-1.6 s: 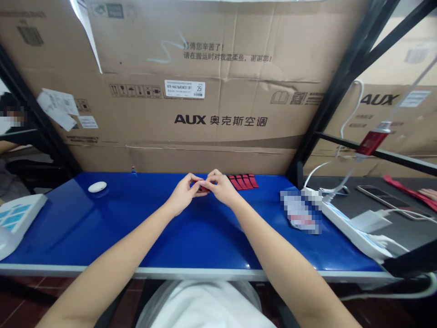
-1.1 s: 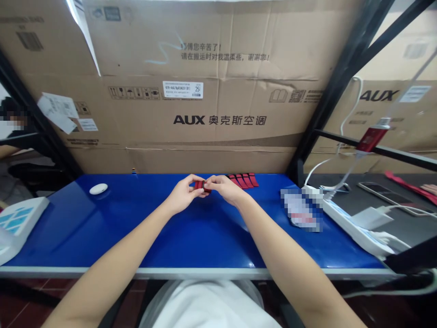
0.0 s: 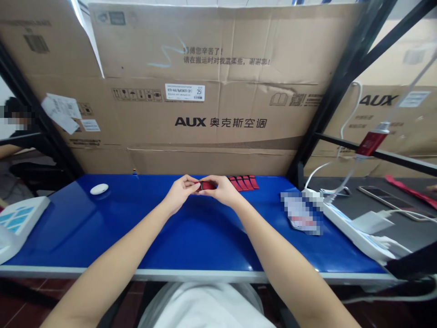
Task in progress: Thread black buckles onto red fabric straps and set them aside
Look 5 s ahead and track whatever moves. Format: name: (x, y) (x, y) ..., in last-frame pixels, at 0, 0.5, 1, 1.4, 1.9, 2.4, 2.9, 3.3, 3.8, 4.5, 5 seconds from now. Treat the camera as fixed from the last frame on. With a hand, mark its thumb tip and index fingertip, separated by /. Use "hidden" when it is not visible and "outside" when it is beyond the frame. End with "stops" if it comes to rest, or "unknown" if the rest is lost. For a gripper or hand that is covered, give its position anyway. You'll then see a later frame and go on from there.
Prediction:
red fabric strap: (208, 185) (205, 192) (197, 207) (195, 193) (198, 196) (198, 196) (198, 196) (198, 196) (198, 196) (198, 196) (197, 206)
black plastic buckle: (201, 185) (199, 192) (203, 199) (195, 188) (198, 188) (198, 188) (198, 188) (198, 188) (198, 188) (198, 188) (202, 205)
left hand: (202, 185)/(197, 183) (200, 190)/(196, 187) (191, 219)/(194, 214) (199, 208)/(203, 201) (198, 205)/(201, 192) unknown
right hand: (201, 192)/(199, 184) (199, 198)/(198, 194) (205, 209)/(196, 202) (207, 203)/(204, 191) (202, 208)/(205, 191) unknown

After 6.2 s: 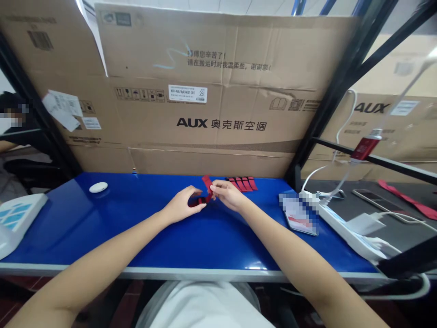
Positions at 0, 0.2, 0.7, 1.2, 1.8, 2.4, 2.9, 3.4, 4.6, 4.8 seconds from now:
red fabric strap: (208, 189) (210, 184) (209, 208) (177, 202) (171, 193) stops
red fabric strap: (234, 182) (234, 182) (234, 182) (233, 181) (217, 190) (207, 200) (201, 200) (201, 204) (203, 205) (193, 203)
black plastic buckle: (202, 200) hidden hidden hidden hidden hidden (159, 200) stops
left hand: (205, 205)/(204, 195) (206, 201)/(205, 204) (201, 194)/(201, 207) (180, 189)/(173, 193) (174, 186)/(163, 185) (184, 199)/(183, 199) (200, 203)/(198, 197) (207, 211)/(206, 204) (205, 198)/(207, 207) (198, 194)/(199, 200)
right hand: (212, 189)/(212, 191) (214, 182)/(213, 184) (207, 187)/(212, 190) (227, 191)/(229, 185) (208, 206)/(211, 198) (217, 198)/(204, 191) (210, 204)/(205, 200) (207, 204)/(211, 203) (206, 187)/(211, 188) (202, 190)/(204, 190)

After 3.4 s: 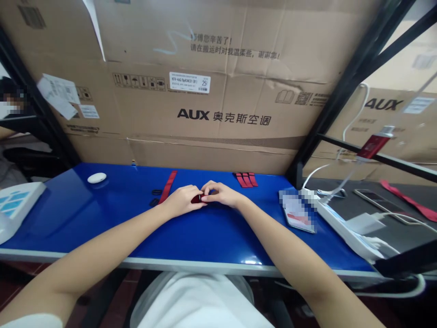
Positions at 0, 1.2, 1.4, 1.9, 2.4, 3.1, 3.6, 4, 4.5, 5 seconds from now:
red fabric strap: (199, 198) (202, 198) (191, 196) (173, 186) stops
red fabric strap: (240, 179) (240, 179) (240, 179) (240, 179) (234, 181) (201, 197) (198, 199) (200, 195) (205, 191) (220, 176)
left hand: (206, 205)/(204, 198) (203, 192)/(205, 201) (197, 188)/(198, 194) (169, 177)/(159, 177) (184, 187)/(180, 183) (205, 203)/(206, 197) (208, 208)/(205, 201) (206, 203)/(206, 194) (207, 204)/(204, 196) (208, 205)/(206, 213)
right hand: (205, 198)/(209, 198) (205, 181)/(210, 182) (200, 184)/(203, 184) (214, 188)/(213, 189) (216, 190)/(221, 185) (207, 199)/(204, 198) (202, 203)/(206, 200) (206, 196)/(210, 195) (211, 188)/(216, 192) (232, 162)/(237, 168)

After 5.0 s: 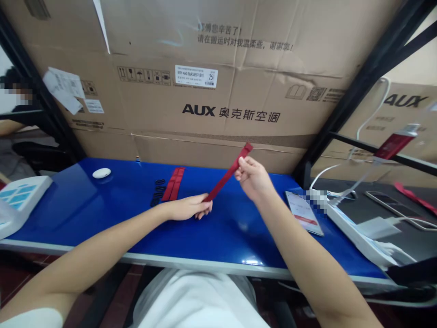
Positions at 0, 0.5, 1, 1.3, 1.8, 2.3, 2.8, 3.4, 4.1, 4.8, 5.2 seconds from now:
red fabric strap: (229, 174) (202, 192) (178, 182) (182, 178) stops
red fabric strap: (253, 178) (253, 178) (253, 178) (252, 175) (252, 176) (228, 188) (210, 195) (209, 199) (219, 179) (223, 182) (244, 165)
left hand: (213, 204)/(210, 211) (203, 189)/(201, 193) (168, 172)/(161, 173) (165, 176)/(153, 179) (173, 179)/(164, 178) (195, 188)/(191, 186) (213, 204)/(209, 193) (211, 205)/(211, 199) (213, 199)/(214, 191) (211, 187)/(214, 184) (207, 194)/(203, 204)
right hand: (239, 160)/(243, 166) (210, 178)/(213, 180) (232, 182)/(232, 183) (239, 186)/(243, 183) (237, 185)/(245, 181) (235, 191)/(230, 180) (213, 200)/(216, 193) (210, 199)/(216, 201) (220, 184)/(220, 184) (218, 173)/(221, 175) (245, 155)/(251, 160)

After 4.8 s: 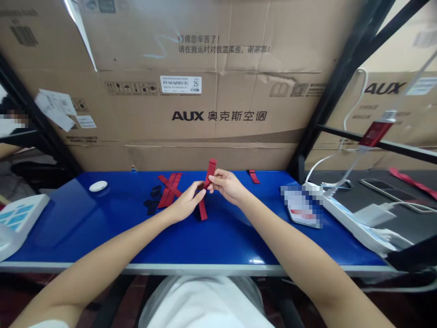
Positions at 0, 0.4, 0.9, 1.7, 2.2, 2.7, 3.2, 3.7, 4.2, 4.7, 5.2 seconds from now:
red fabric strap: (208, 186) (229, 167) (198, 199) (167, 184) stops
red fabric strap: (254, 177) (254, 177) (254, 177) (251, 174) (225, 186) (204, 191) (201, 199) (196, 199) (208, 179) (221, 183) (228, 183)
black plastic buckle: (252, 171) (252, 171) (252, 171) (251, 172) (234, 182) (213, 190) (205, 198) (205, 196) (204, 194) (197, 195) (197, 192)
left hand: (205, 191)/(208, 188) (202, 198)/(199, 209) (199, 188)/(200, 198) (160, 174)/(154, 181) (191, 188)/(189, 191) (202, 198)/(202, 193) (208, 207)/(208, 197) (208, 206)/(203, 198) (207, 201)/(207, 199) (198, 196)/(202, 195) (196, 194)/(192, 194)
right hand: (210, 177)/(214, 178) (234, 156)/(242, 160) (202, 183)/(204, 182) (237, 183)/(244, 179) (215, 194)/(213, 187) (216, 193)/(211, 190) (207, 200)/(209, 198) (202, 197)/(207, 199) (210, 181)/(210, 182) (232, 163)/(237, 166) (246, 165)/(241, 174)

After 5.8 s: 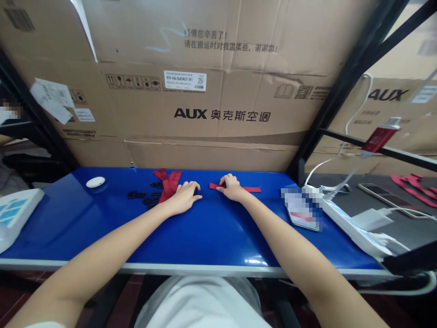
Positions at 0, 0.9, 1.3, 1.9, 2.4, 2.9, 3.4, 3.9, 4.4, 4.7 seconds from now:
red fabric strap: (236, 189) (226, 192) (224, 193) (216, 194) (227, 192) (233, 199) (238, 198) (220, 192) (207, 184) (209, 189)
black plastic buckle: (197, 189) (200, 191) (200, 192) (197, 195) (188, 199) (196, 197) (204, 190) (205, 190) (205, 186) (203, 190)
left hand: (200, 195)/(200, 192) (201, 190)/(204, 185) (202, 191)/(204, 186) (199, 194)/(199, 187) (191, 201)/(190, 198) (199, 199)/(198, 198) (206, 188)/(206, 186) (206, 189)/(206, 185) (205, 187)/(204, 182) (203, 191)/(204, 186)
right hand: (217, 188)/(219, 185) (210, 191)/(210, 195) (208, 194)/(207, 197) (201, 193)/(201, 192) (213, 185)/(216, 189) (214, 191)/(214, 194) (215, 192)/(215, 194) (210, 187)/(210, 186) (206, 182)/(208, 183) (213, 188)/(213, 190)

